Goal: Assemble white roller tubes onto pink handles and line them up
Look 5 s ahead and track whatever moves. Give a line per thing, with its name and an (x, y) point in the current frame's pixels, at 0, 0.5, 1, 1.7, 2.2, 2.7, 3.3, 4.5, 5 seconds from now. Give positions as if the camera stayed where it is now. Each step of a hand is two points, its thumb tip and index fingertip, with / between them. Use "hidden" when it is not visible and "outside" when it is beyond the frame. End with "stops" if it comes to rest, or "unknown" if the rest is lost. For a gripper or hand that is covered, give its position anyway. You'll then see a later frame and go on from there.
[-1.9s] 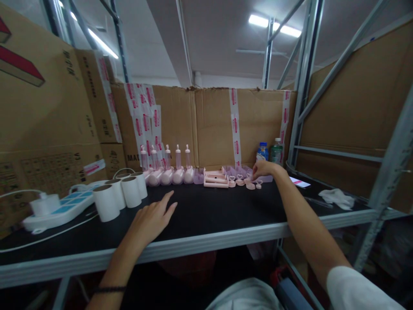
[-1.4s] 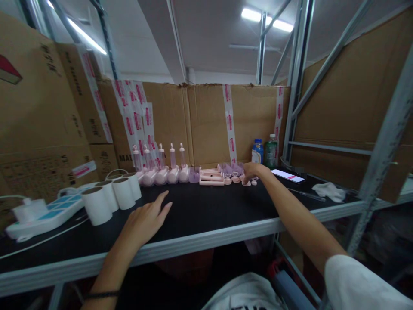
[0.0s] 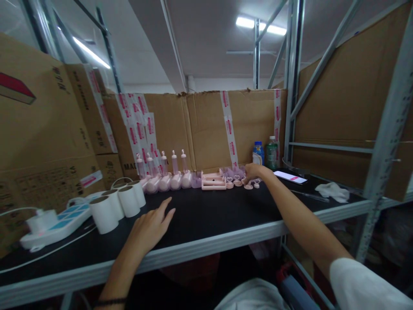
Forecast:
white roller tube: (103, 214) (103, 214) (103, 214) (105, 214) (165, 205) (158, 207) stops
pink round end cap: (248, 187) (237, 192) (239, 194) (239, 194) (239, 194) (222, 201) (173, 222) stops
pink round end cap: hidden hidden (249, 189) (249, 189) (249, 189) (245, 190) (239, 192) (168, 207) (168, 207)
small pink loop cap: (256, 184) (256, 184) (256, 184) (256, 184) (256, 184) hidden hidden (245, 189) (174, 209)
left hand: (172, 210)/(170, 199) (173, 210)/(171, 200) (127, 199)/(124, 199) (110, 211)/(98, 217) (168, 208)/(160, 205) (169, 211)/(163, 208) (170, 210)/(163, 206) stops
right hand: (246, 186)/(246, 178) (238, 196)/(240, 189) (234, 190)/(240, 186) (231, 179)/(237, 179) (231, 177)/(237, 177) unknown

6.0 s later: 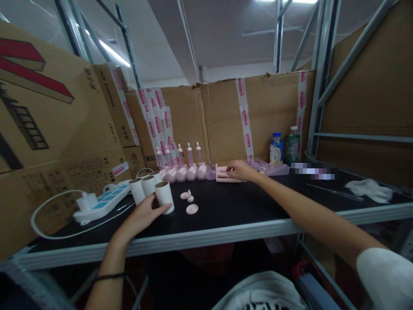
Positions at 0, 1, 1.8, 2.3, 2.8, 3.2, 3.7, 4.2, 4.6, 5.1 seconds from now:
pink roller bracket: (228, 179) (205, 193) stops
translucent purple roller cover: (277, 170) (277, 170) (277, 170) (277, 171) (278, 179) stops
translucent purple handle stick: hidden hidden hidden hidden hidden (269, 158) (239, 194) (241, 190) stops
right hand: (228, 173)/(227, 173) (208, 196)/(208, 192) (281, 162)/(276, 163) (283, 169)/(278, 170) (286, 176)/(280, 175) (276, 157)/(274, 156) (245, 195)/(243, 193) (236, 187)/(231, 181) (195, 182)/(195, 181) (193, 220)/(184, 210)

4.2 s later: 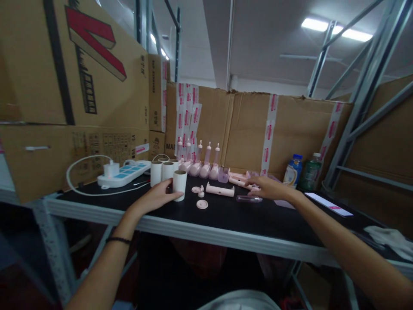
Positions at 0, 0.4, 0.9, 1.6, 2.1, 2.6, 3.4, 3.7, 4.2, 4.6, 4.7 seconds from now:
white roller tube: (179, 185) (180, 185) (180, 186) (181, 184) (181, 184) (181, 184) (195, 181) (201, 181) (181, 177) (194, 184) (197, 184)
pink round end cap: (202, 204) (202, 204) (203, 205) (209, 187) (210, 186) (213, 186) (209, 191) (211, 188) (213, 182) (219, 170) (220, 170)
left hand: (183, 194)/(183, 184) (183, 193)/(182, 182) (183, 193)/(182, 184) (183, 191)/(181, 184) (183, 191)/(181, 184) (184, 191)/(180, 181) (194, 186)/(189, 172) (201, 189)/(195, 173) (174, 168)/(181, 168) (193, 173)/(193, 170) (195, 174)/(194, 169)
right hand: (248, 193)/(245, 187) (214, 177)/(213, 177) (203, 212)/(197, 200) (209, 191)/(204, 179) (207, 194)/(210, 180) (210, 192)/(208, 173) (209, 198)/(199, 182) (209, 195)/(204, 178) (210, 189)/(212, 173) (218, 176)/(221, 169) (220, 174)/(222, 169)

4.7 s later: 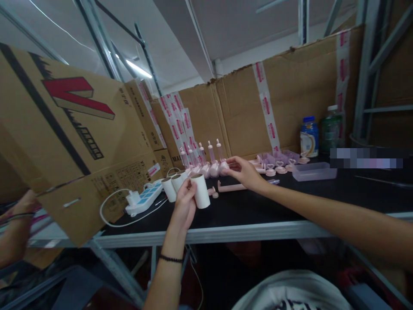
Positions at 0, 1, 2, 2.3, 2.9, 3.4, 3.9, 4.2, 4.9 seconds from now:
white roller tube: (201, 192) (221, 197) stops
pink round end cap: (225, 166) (217, 170) (217, 177) (217, 179) stops
left hand: (197, 182)/(197, 176) (203, 183)/(205, 170) (199, 183)/(209, 179) stops
right hand: (224, 171)/(226, 165) (221, 176)/(219, 159) (219, 181)/(216, 161) (218, 183)/(215, 164) stops

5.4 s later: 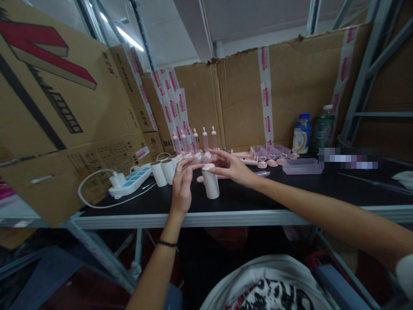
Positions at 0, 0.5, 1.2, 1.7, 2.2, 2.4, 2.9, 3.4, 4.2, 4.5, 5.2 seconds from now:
left hand: (189, 169)/(204, 165) (189, 169)/(204, 166) (188, 169)/(203, 166) (188, 169)/(203, 167) (188, 169)/(203, 167) (188, 169)/(203, 167) (189, 169)/(203, 167) (189, 168)/(204, 169) (196, 168)/(206, 170) (199, 168)/(207, 170) (211, 177)/(205, 173)
right hand: (210, 172)/(206, 152) (210, 172)/(206, 153) (211, 167)/(208, 152) (216, 158)/(209, 152) (216, 158)/(208, 153) (216, 158)/(208, 153) (216, 158)/(208, 154) (212, 168)/(208, 156) stops

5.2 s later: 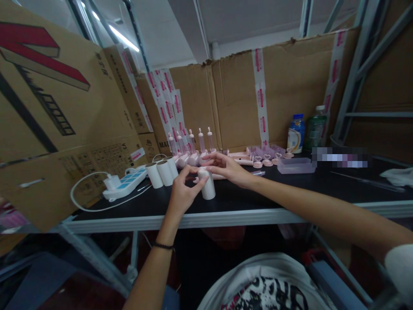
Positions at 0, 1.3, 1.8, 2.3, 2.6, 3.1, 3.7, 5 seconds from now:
white roller tube: (207, 184) (195, 178) (190, 182) stops
pink round end cap: hidden hidden hidden hidden (191, 155) (186, 167) stops
left hand: (207, 178)/(201, 174) (198, 188)/(197, 176) (195, 186)/(194, 176) (196, 187)/(195, 177) (195, 185)/(193, 174) (188, 178)/(183, 166) stops
right hand: (207, 170)/(203, 160) (200, 171)/(198, 153) (191, 171)/(193, 170) (195, 180)/(197, 176) (193, 161)/(190, 154) (197, 168)/(177, 168) (195, 172)/(177, 164) (193, 173)/(182, 169)

